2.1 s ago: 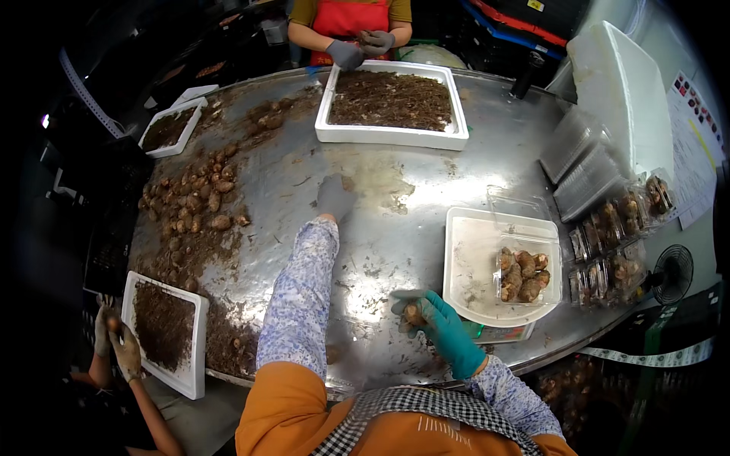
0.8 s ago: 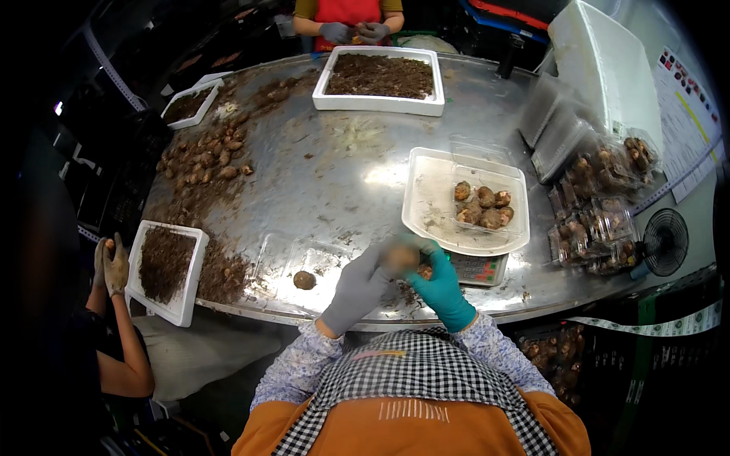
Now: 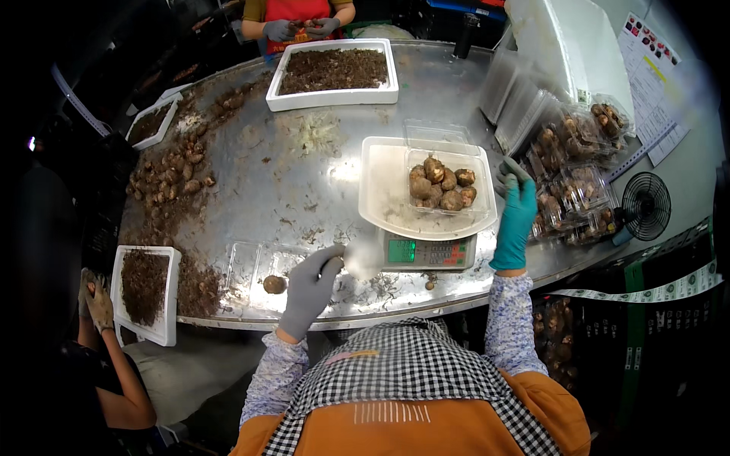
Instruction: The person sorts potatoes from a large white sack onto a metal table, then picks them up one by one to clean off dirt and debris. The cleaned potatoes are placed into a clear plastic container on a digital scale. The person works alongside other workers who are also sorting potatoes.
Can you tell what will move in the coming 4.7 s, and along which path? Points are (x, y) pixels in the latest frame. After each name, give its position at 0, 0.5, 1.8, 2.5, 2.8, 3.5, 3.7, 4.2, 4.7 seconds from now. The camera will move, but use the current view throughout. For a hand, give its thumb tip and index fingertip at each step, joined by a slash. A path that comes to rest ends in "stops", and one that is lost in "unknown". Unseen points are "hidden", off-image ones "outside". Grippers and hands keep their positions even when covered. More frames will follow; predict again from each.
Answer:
brown potato with a pale tip: (209, 181) (209, 181) (209, 181) (236, 178) (267, 202) (242, 207) (226, 207) (219, 207) (230, 214)
left hand: (334, 262)/(338, 249) (314, 292)/(298, 267) (237, 225)/(230, 212) (237, 166)/(238, 165) (257, 194)/(264, 196) (232, 210)/(234, 203) (218, 210)/(220, 204) (208, 211)/(215, 204) (220, 219)/(227, 208)
right hand: (512, 176)/(510, 164) (512, 214)/(507, 210) (343, 289)/(327, 281) (323, 265)/(315, 262) (276, 207)/(276, 190) (274, 190)/(284, 200) (249, 191)/(253, 194) (246, 203)/(247, 209) (251, 198)/(258, 203)

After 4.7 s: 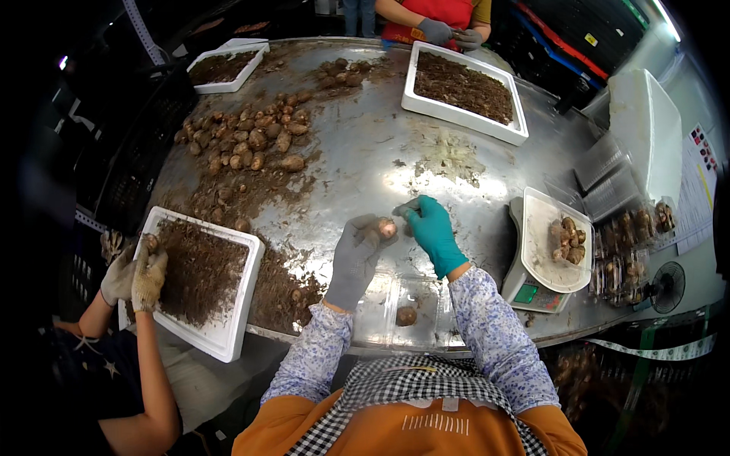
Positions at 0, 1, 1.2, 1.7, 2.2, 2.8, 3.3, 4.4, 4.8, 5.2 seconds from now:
brown potato with a pale tip: (386, 228) (369, 236) (373, 246) (371, 242) (354, 238) (330, 253) (317, 246) (327, 268) (339, 265) (357, 281)
left hand: (373, 231)/(375, 218) (370, 253)/(357, 232) (361, 258)/(351, 237) (355, 239)/(359, 228) (344, 242)/(354, 227) (320, 260)/(331, 244) (303, 253)/(318, 242) (311, 263)/(328, 241) (326, 260)/(343, 239) (345, 253)/(358, 257)
right hand: (400, 211)/(401, 217) (372, 236)/(374, 245) (383, 247)/(390, 245) (379, 241)/(385, 239) (361, 249)/(365, 244) (336, 254)/(342, 250) (344, 244)/(348, 239) (357, 244)/(351, 234) (357, 243)/(362, 238) (400, 220)/(407, 207)

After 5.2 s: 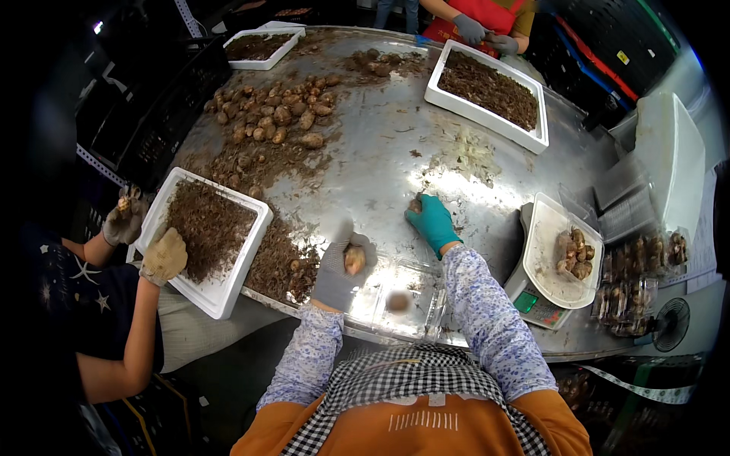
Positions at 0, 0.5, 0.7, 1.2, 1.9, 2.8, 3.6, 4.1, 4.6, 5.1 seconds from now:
brown potato with a pale tip: (355, 259) (366, 268) (359, 276) (355, 286) (349, 283) (353, 254) (578, 240) hidden hidden hidden
oval brown potato: (415, 205) (372, 229) (358, 239) (347, 247) (349, 248) (354, 228) (591, 252) hidden hidden hidden
large oblong brown potato: (311, 140) (311, 140) (311, 140) (311, 140) (311, 140) (311, 140) (311, 140) (311, 140) (331, 140) (400, 202)
left hand: (346, 228)/(359, 235) (361, 226)/(379, 214) (359, 242)/(363, 218) (353, 253)/(349, 225) (355, 265)/(355, 220) (338, 215)/(355, 213) (411, 209)/(423, 212) (370, 191)/(368, 163) (339, 151)/(333, 136) (406, 221)/(398, 177)
right hand: (409, 209)/(418, 198) (393, 214)/(393, 210) (384, 214)/(387, 218) (367, 207)/(375, 213) (367, 252)/(366, 240) (405, 220)/(399, 206) (591, 254)/(611, 244) (567, 250)/(563, 196) (474, 221)/(462, 217) (400, 203)/(401, 191)

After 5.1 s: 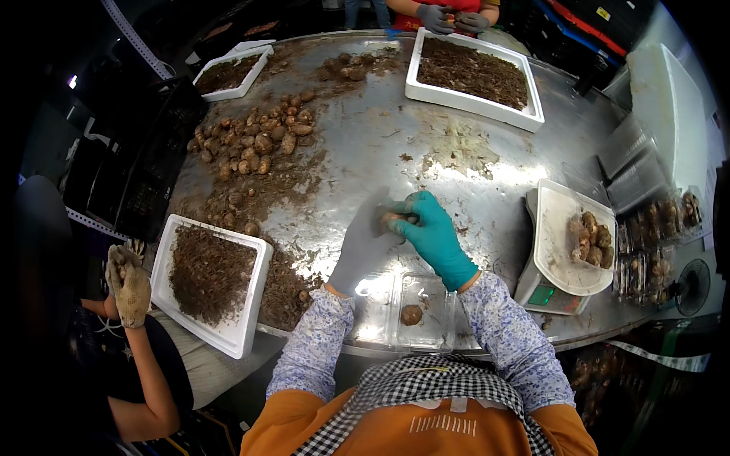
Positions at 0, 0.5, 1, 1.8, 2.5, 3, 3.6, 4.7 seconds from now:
large oblong brown potato: (395, 220) (397, 234) (398, 230) (408, 218) (424, 225) (428, 225) (432, 235) (420, 223)
left hand: (404, 238)/(389, 192) (388, 244)/(398, 216) (373, 224)/(402, 210) (384, 208)/(410, 199) (418, 210)/(422, 203) (421, 208)/(423, 209) (428, 221)/(431, 219) (409, 207)/(411, 203)
right hand: (395, 221)/(395, 207) (406, 235)/(417, 233) (429, 218)/(428, 217) (418, 227)/(432, 221) (415, 237)/(418, 205) (418, 244)/(422, 214) (429, 251)/(418, 219) (413, 238)/(420, 199)

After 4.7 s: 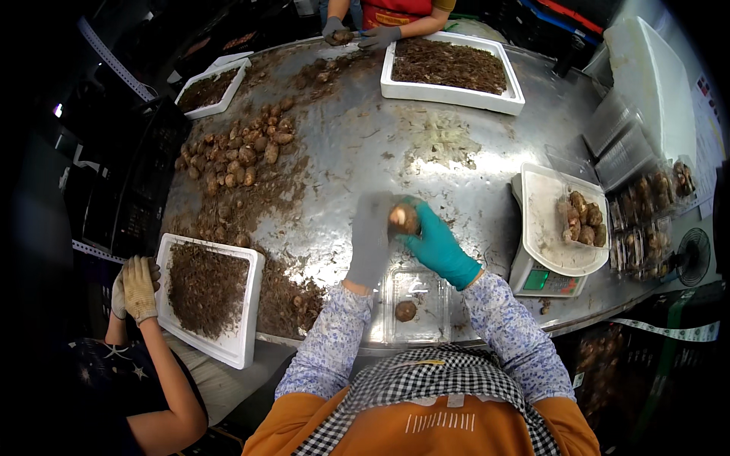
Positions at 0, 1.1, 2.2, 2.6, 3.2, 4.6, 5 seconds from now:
large oblong brown potato: (404, 219) (420, 204) (398, 205) (394, 211) (405, 221) stops
left hand: (391, 204)/(393, 200) (400, 200)/(395, 186) (380, 206)/(395, 202) (370, 205)/(397, 204) (382, 214)/(408, 211) (381, 217)/(403, 209) (408, 225)/(406, 208)
right hand: (398, 234)/(401, 195) (412, 208)/(412, 181) (403, 219)/(405, 219) (417, 208)/(418, 193) (405, 228)/(403, 215) (429, 202)/(429, 208) (427, 195)/(431, 201)

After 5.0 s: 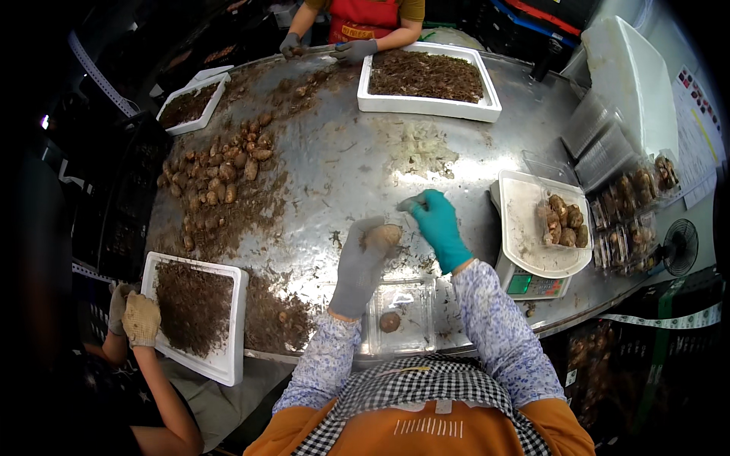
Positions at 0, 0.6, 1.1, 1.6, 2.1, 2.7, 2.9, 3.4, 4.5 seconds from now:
large oblong brown potato: (383, 237) (403, 228) (405, 233) (394, 243) (398, 230) (383, 232) (385, 237) (389, 235) (410, 252)
left hand: (386, 239)/(384, 221) (394, 229)/(399, 222) (360, 228)/(356, 202) (375, 218)/(372, 208) (402, 238)/(397, 217) (388, 246)/(379, 218) (393, 248)/(384, 223) (387, 239)/(386, 216) (398, 245)/(410, 234)
right hand: (405, 208)/(409, 213) (396, 239)/(395, 212) (408, 246)/(405, 216) (403, 255)/(396, 220) (407, 244)/(404, 217) (407, 223)/(415, 227) (388, 240)/(393, 234) (404, 233)/(400, 220) (394, 267)/(414, 234)

